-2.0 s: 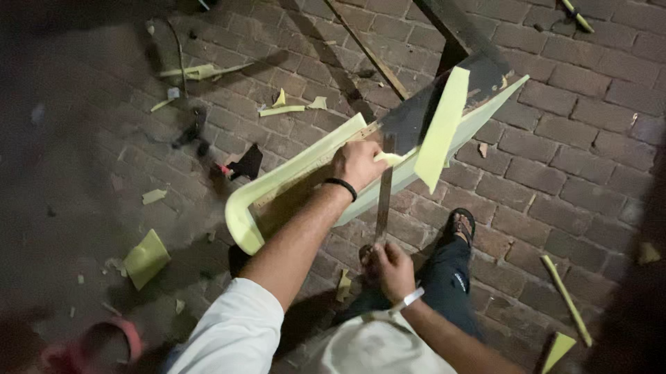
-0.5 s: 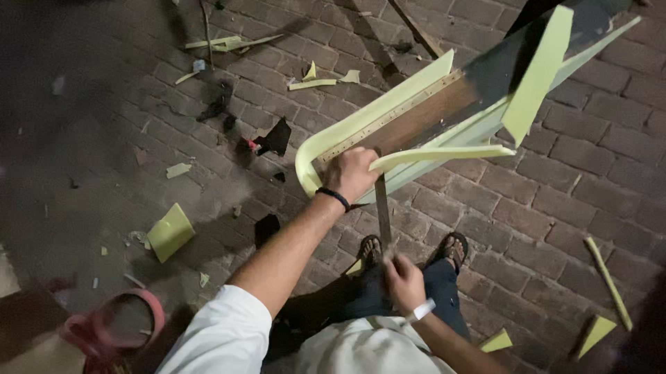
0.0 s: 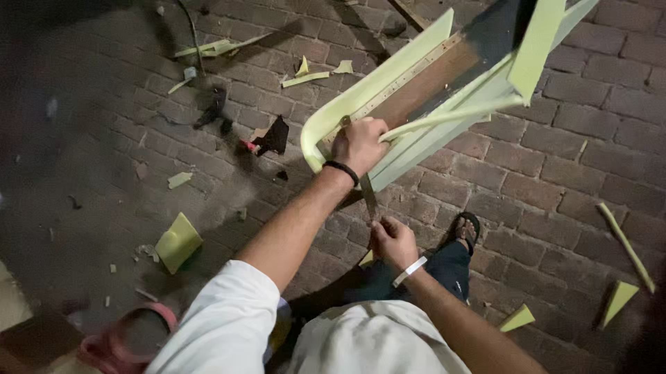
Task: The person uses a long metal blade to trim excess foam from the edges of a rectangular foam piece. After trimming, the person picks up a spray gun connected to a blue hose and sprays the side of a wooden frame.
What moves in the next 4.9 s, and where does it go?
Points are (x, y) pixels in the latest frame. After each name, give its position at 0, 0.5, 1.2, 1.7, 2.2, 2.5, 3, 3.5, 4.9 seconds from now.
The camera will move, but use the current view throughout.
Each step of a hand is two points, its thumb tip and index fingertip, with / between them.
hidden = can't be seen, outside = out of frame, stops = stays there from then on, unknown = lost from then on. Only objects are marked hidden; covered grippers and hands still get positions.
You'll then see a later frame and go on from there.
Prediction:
long metal blade: (365, 185) (367, 220) (364, 242) (453, 161) (456, 67) (451, 101) (417, 118) (383, 109) (345, 191)
wide yellow foam strip: (310, 145) (317, 163) (315, 161) (313, 158) (311, 139) (313, 136) (311, 137) (324, 149) (310, 156)
left hand: (386, 141)/(386, 135) (319, 179)/(327, 178) (319, 172)/(324, 177) (310, 162)/(321, 162) (419, 67)/(408, 43) (428, 50)/(422, 45) (426, 53)/(420, 48) (335, 122)/(331, 115) (306, 145)/(295, 134)
right hand: (378, 235)/(377, 246) (375, 244)/(374, 248) (373, 266)/(375, 270) (489, 235)/(480, 226) (459, 119)/(451, 124) (458, 157)/(449, 163) (425, 158)/(420, 169) (397, 151)/(394, 159) (367, 217)/(367, 216)

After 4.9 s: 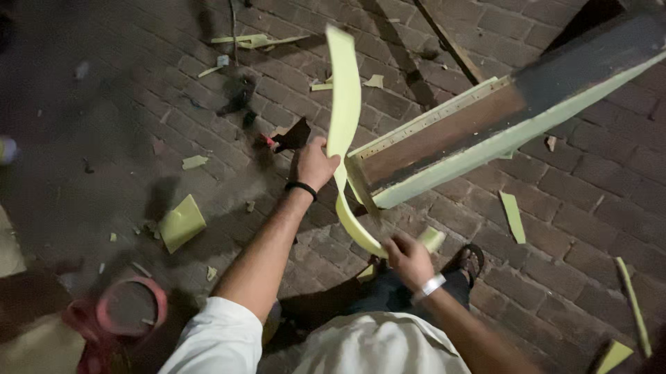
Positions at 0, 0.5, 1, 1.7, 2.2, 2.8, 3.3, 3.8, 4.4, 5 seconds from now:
long metal blade: (367, 206) (379, 194) (421, 157) (588, 115) outside outside outside outside (634, 108) (613, 103)
wide yellow foam strip: (339, 166) (294, 170) hidden hidden hidden hidden hidden hidden hidden hidden
long thin yellow foam strip: hidden hidden hidden hidden hidden hidden (601, 102) (601, 102) (611, 94) (615, 83)
left hand: (337, 155)/(328, 143) (297, 163)/(289, 154) (373, 208)/(348, 163) (424, 191)/(400, 152) (603, 107)/(588, 54) outside/(660, 6) outside (664, 44)/(657, 34) outside outside
right hand: (386, 236)/(385, 234) (414, 251)/(409, 252) (453, 226)/(445, 228) (629, 191)/(613, 194) outside outside outside outside (660, 144)/outside (642, 146)/(645, 131)

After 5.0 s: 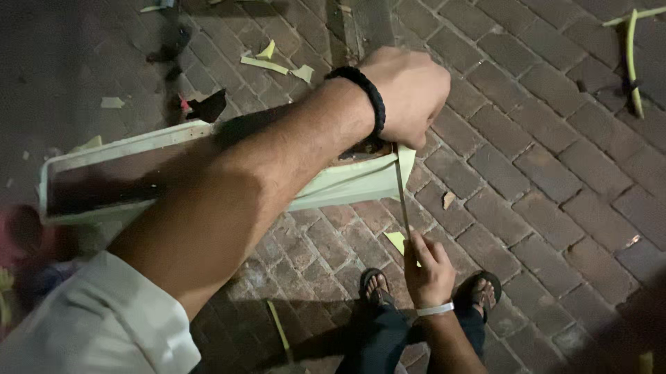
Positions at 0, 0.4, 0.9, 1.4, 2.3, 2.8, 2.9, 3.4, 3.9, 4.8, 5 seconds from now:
long metal blade: (402, 189) (400, 210) (393, 200) (391, 186) (394, 195) (393, 209) (393, 212) (398, 204) (396, 196) (398, 205) (398, 208)
long thin yellow foam strip: (406, 166) (404, 174) (404, 165) (406, 153) (415, 146) (422, 153) (416, 148) (410, 150) (407, 161) (405, 178) (405, 180)
left hand: (411, 140)/(411, 129) (414, 138)/(410, 134) (432, 118)/(418, 114) (432, 105)/(418, 102) (431, 95)/(417, 89) (460, 202)/(463, 202) (413, 196)/(414, 189) (416, 163)/(411, 160) (410, 158)/(408, 150) (415, 148)/(413, 149) (414, 147)/(414, 145)
right hand: (410, 250)/(414, 235) (410, 271)/(414, 256) (404, 271)/(407, 242) (399, 244)/(400, 226) (398, 255)/(400, 234) (390, 235)/(393, 230) (391, 233)/(393, 221) (397, 241)/(399, 226) (393, 238)/(396, 221) (400, 242)/(404, 229) (400, 236)/(400, 227)

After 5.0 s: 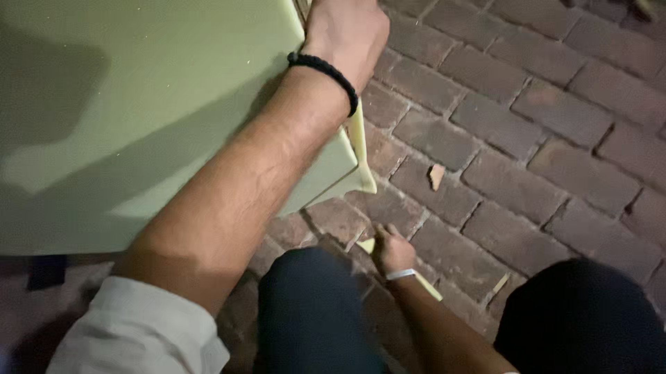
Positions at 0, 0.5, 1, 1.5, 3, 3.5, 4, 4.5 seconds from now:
long metal blade: (366, 194) (365, 205) (372, 225) (371, 228) (376, 212) (367, 208) (360, 205) (357, 190)
long thin yellow foam strip: (357, 119) (364, 97) (345, 119) stops
left hand: (355, 34)/(355, 34) (383, 134)/(372, 126) (377, 149)/(374, 144) (375, 132)/(372, 132) stops
right hand: (378, 237)/(376, 224) (377, 260)/(378, 239) (376, 263)/(381, 242) (377, 265)/(380, 246) (390, 254)/(388, 234) (366, 210)/(371, 211) (368, 233)/(372, 219) (373, 246)/(373, 228)

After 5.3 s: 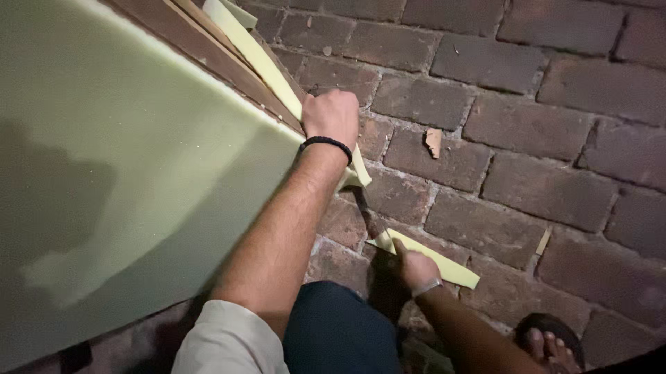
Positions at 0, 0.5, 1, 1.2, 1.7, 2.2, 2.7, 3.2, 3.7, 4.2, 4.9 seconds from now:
long metal blade: (361, 203) (440, 170) (397, 163) (393, 162) (389, 160) (391, 148) (447, 119) (443, 137) (418, 139) (440, 121) (480, 180)
long thin yellow foam strip: (302, 112) (329, 179) (282, 235) (284, 237) (292, 236) (306, 255) (314, 318) stops
left hand: (343, 117)/(341, 121) (378, 210)/(377, 202) (350, 213)/(350, 206) (334, 209)/(339, 192) (325, 217)/(322, 204) (314, 246)/(313, 240) (341, 221)/(339, 207) (358, 197)/(355, 197) (352, 199)/(355, 179) (358, 196)/(362, 175) unknown
right hand: (396, 256)/(396, 238) (509, 184)/(499, 176) (438, 153)/(429, 145) (430, 153)/(419, 146) (424, 142)/(416, 139) (431, 124)/(422, 126) (517, 95)/(506, 85) (515, 109)/(502, 106) (487, 109)/(470, 109) (524, 92)/(524, 88) outside

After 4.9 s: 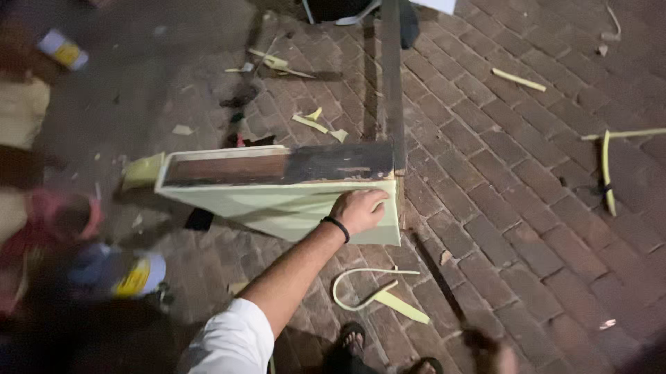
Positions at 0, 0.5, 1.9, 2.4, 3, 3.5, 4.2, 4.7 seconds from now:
long metal blade: (437, 275) (416, 199) (421, 186) (390, 196) (391, 97) (389, 97) (423, 96) (511, 94)
wooden frame padded with foam: (286, 177) (286, 177) (286, 177) (286, 177) (333, 204) (355, 204) (372, 207) (414, 192)
left hand: (384, 204)/(388, 195) (337, 255)/(336, 245) (400, 181)/(399, 179) (382, 162)/(380, 159) (300, 150)/(306, 149) (191, 150)/(186, 142) (189, 142)/(198, 158) (237, 113)/(246, 134)
right hand: (472, 334)/(466, 329) (433, 263)/(430, 266) (359, 207)/(351, 210) (349, 222)/(345, 223) (361, 160)/(367, 160) (370, 155)/(376, 157) (405, 157)/(409, 157) (491, 148)/(501, 151)

